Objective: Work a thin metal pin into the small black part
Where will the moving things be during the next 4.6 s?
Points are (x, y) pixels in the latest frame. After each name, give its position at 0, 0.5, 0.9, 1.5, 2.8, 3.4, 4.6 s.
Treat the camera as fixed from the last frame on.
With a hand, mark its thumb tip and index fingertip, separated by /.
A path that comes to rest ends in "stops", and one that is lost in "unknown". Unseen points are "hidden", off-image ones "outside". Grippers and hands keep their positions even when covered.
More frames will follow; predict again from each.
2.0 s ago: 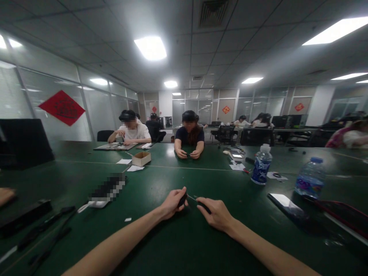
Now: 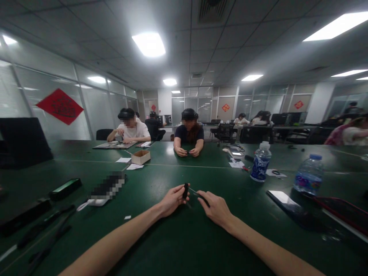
small black part: (185, 192) (186, 194) (187, 199) (186, 194) (187, 195) (187, 197) (188, 201)
thin metal pin tool with black handle: (200, 196) (201, 197) (201, 202) (203, 197) (201, 198) (202, 199) (203, 203)
left hand: (186, 187)/(190, 185) (188, 190)/(190, 194) (189, 197)/(190, 202) (188, 190)/(189, 193) (189, 192)/(193, 190) (190, 196)/(194, 196) (190, 199)/(194, 200)
right hand: (200, 199)/(197, 193) (201, 198)/(198, 195) (200, 202)/(201, 204) (200, 197)/(199, 201) (200, 199)/(200, 202) (201, 202)/(202, 204) (203, 204)/(203, 206)

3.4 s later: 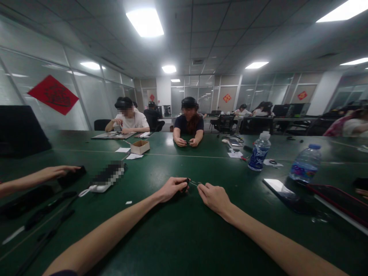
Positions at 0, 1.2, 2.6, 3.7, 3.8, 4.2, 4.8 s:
small black part: (185, 185) (187, 188) (184, 198) (186, 192) (185, 191) (178, 176) (171, 174)
thin metal pin tool with black handle: (200, 186) (200, 190) (201, 198) (199, 196) (200, 194) (201, 188) (200, 190)
left hand: (189, 184)/(192, 183) (189, 186)/(192, 187) (188, 197)/(190, 201) (189, 192)/(189, 196) (188, 187)/(189, 191) (179, 171)/(181, 173) (173, 171)/(176, 168)
right hand: (199, 188)/(199, 190) (200, 190)/(201, 193) (201, 199)/(202, 200) (199, 196)/(202, 199) (198, 196)/(202, 199) (199, 189)/(200, 193) (198, 190)/(199, 194)

